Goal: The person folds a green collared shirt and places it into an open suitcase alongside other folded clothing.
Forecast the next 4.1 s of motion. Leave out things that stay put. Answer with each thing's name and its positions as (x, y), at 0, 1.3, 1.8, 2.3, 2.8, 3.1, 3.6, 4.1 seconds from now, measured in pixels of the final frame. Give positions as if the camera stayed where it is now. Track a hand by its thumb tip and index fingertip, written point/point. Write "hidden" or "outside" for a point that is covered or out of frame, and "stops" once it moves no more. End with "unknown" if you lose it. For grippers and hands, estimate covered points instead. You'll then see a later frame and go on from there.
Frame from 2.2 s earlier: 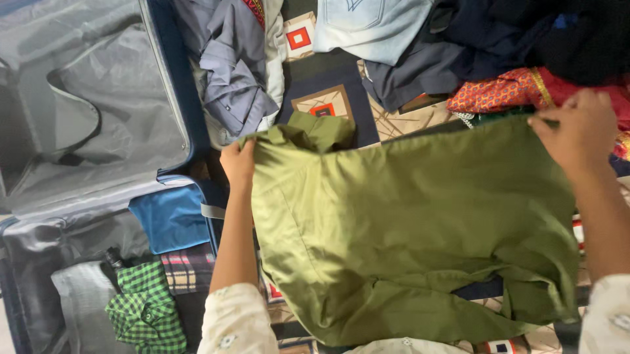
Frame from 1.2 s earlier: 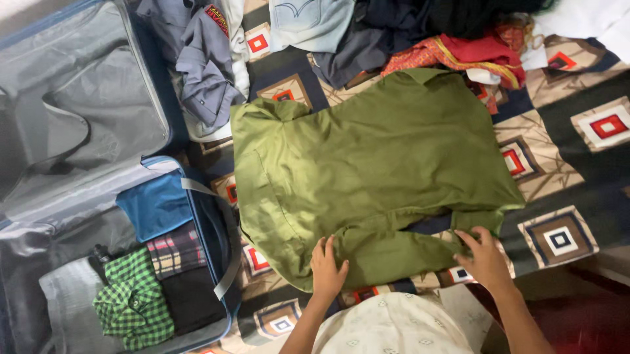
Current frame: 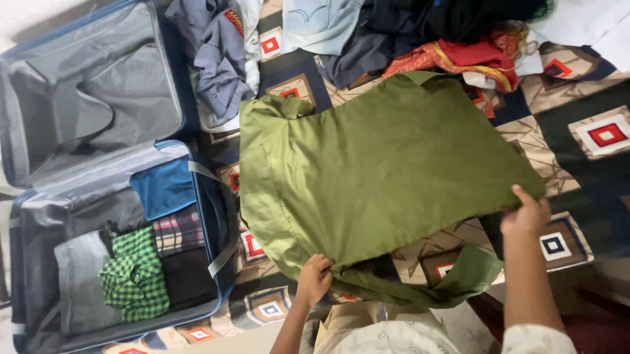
olive green collared shirt: (382, 177) (374, 185) (392, 166) (385, 163) (375, 161) stops
left hand: (326, 273)/(331, 264) (425, 107)/(436, 92) (441, 92)/(449, 86) (439, 91)/(444, 86) (472, 113)/(487, 106) (461, 121)/(469, 120) (469, 112)/(482, 106) (446, 97)/(455, 91)
right hand: (516, 188)/(530, 180) (458, 148)/(476, 129) (488, 129)/(495, 126) (483, 121)/(488, 117) (473, 144)/(478, 144) (482, 135)/(484, 133) (482, 126)/(486, 124) (494, 189)/(500, 185)

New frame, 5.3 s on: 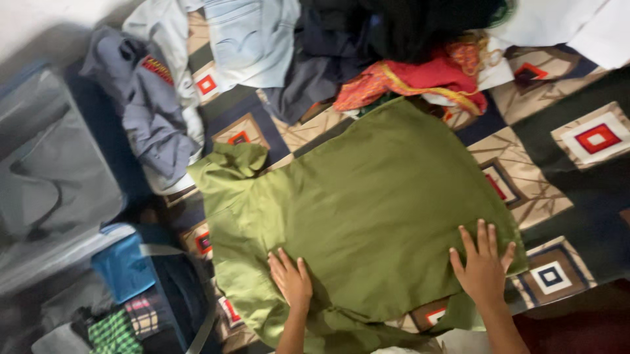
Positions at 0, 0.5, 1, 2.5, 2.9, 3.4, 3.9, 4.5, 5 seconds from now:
olive green collared shirt: (359, 221) (379, 210) (359, 211) (331, 189) (319, 190) (325, 193) (349, 215) (352, 224) (379, 223)
left hand: (302, 257)/(279, 246) (248, 259)/(221, 261) (242, 275)/(232, 271) (252, 206)/(232, 193) (249, 193)/(234, 180) (217, 188)/(209, 184) (299, 257)/(285, 236) (306, 329)/(299, 300) outside
right hand: (453, 249)/(463, 226) (352, 248)/(348, 225) (348, 249)/(343, 226) (359, 137)/(357, 113) (346, 130)/(340, 107) (354, 120)/(352, 101) (358, 240)/(357, 214) (426, 264)/(438, 245) (526, 260)/(540, 261)

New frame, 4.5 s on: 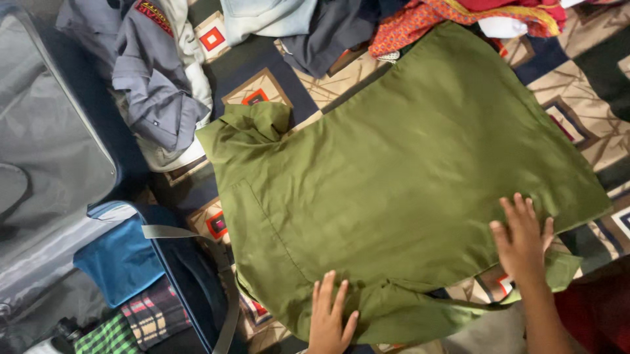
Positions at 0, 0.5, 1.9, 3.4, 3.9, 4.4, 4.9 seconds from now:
olive green collared shirt: (399, 187) (424, 185) (405, 164) (403, 165) (398, 163) (405, 153) (401, 150)
left hand: (356, 313)/(344, 281) outside/(387, 341) (335, 275)/(310, 263) (359, 272)/(328, 259) (359, 272)/(329, 261) (360, 270)/(336, 260) (357, 266)/(336, 258)
right hand: (495, 225)/(507, 201) (605, 212)/(618, 212) (583, 145)/(597, 141) (612, 146)/(609, 144) (583, 148)/(590, 137) (519, 169)/(527, 139) (507, 307)/(489, 285)

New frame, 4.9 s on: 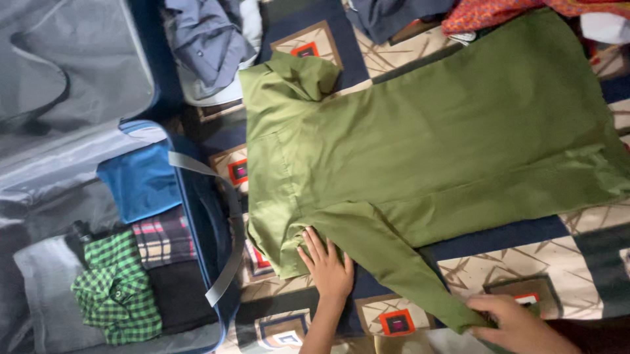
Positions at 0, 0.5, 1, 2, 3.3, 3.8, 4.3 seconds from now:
olive green collared shirt: (423, 152) (408, 159) (401, 170) (409, 170) (418, 168) (423, 157) (408, 132)
left hand: (346, 254)/(328, 241) (348, 249)/(323, 228) (333, 251)/(329, 229) (307, 255)/(309, 243) (297, 257)/(287, 244) (361, 214)/(347, 188) (267, 110)/(244, 95)
right hand: (481, 332)/(469, 306) (416, 83)/(391, 87) (417, 145)/(422, 127) (592, 174)/(608, 147) (605, 198)/(626, 180) (513, 176)/(542, 149) (490, 34)/(490, 12)

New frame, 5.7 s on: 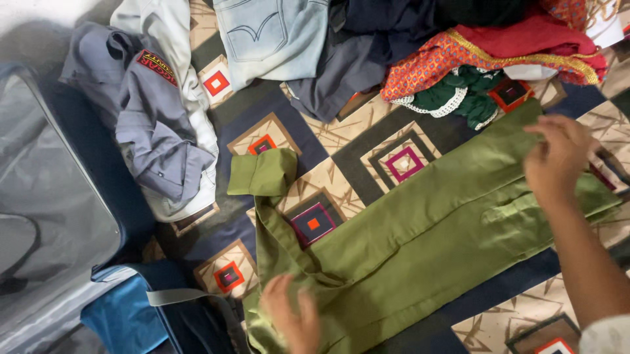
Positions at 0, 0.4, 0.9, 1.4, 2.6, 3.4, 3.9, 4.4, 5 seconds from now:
olive green collared shirt: (423, 246) (425, 236) (432, 224) (436, 221) (376, 238) (337, 254) (369, 261) (400, 270) (412, 269)
left hand: (304, 292)/(289, 278) (373, 213)/(365, 201) (395, 220)/(385, 196) (413, 218)/(396, 189) (269, 287)/(250, 278) (266, 291)/(260, 275) (254, 295)/(239, 278) (259, 301)/(224, 287) (298, 343)/(310, 331)
right hand: (550, 153)/(538, 140) (525, 114)/(529, 103) (473, 146)/(483, 120) (471, 152)/(490, 118) (346, 198)/(345, 189) (318, 203)/(315, 185) (409, 352)/(391, 334) outside (565, 310)/(557, 288)

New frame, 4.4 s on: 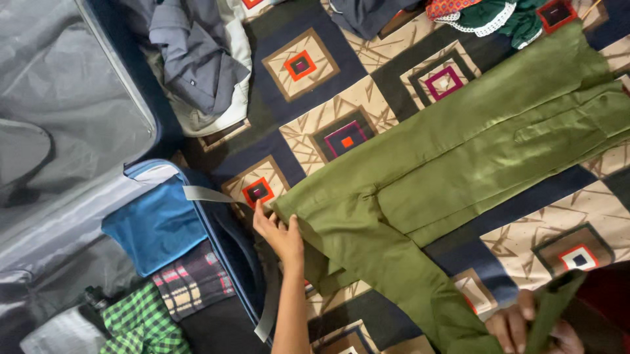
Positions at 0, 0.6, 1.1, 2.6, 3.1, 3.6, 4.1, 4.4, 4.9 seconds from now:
olive green collared shirt: (453, 172) (458, 177) (452, 169) (458, 148) (448, 152) (479, 126) (467, 132) (458, 134) (469, 123)
left hand: (295, 216)/(259, 200) (340, 247)/(353, 236) (314, 214)/(313, 201) (334, 184)/(329, 167) (429, 190)/(428, 177) (491, 152)/(488, 135) (534, 124)/(522, 90) (533, 127)/(522, 92) (563, 98)/(524, 80)
right hand: (557, 325)/(528, 327) (593, 205)/(585, 190) (537, 121)/(550, 106) (426, 186)/(426, 180) (532, 101)/(558, 90) (562, 89)/(587, 80) (567, 75)/(581, 69) (551, 91)/(564, 83) (560, 100)/(569, 88)

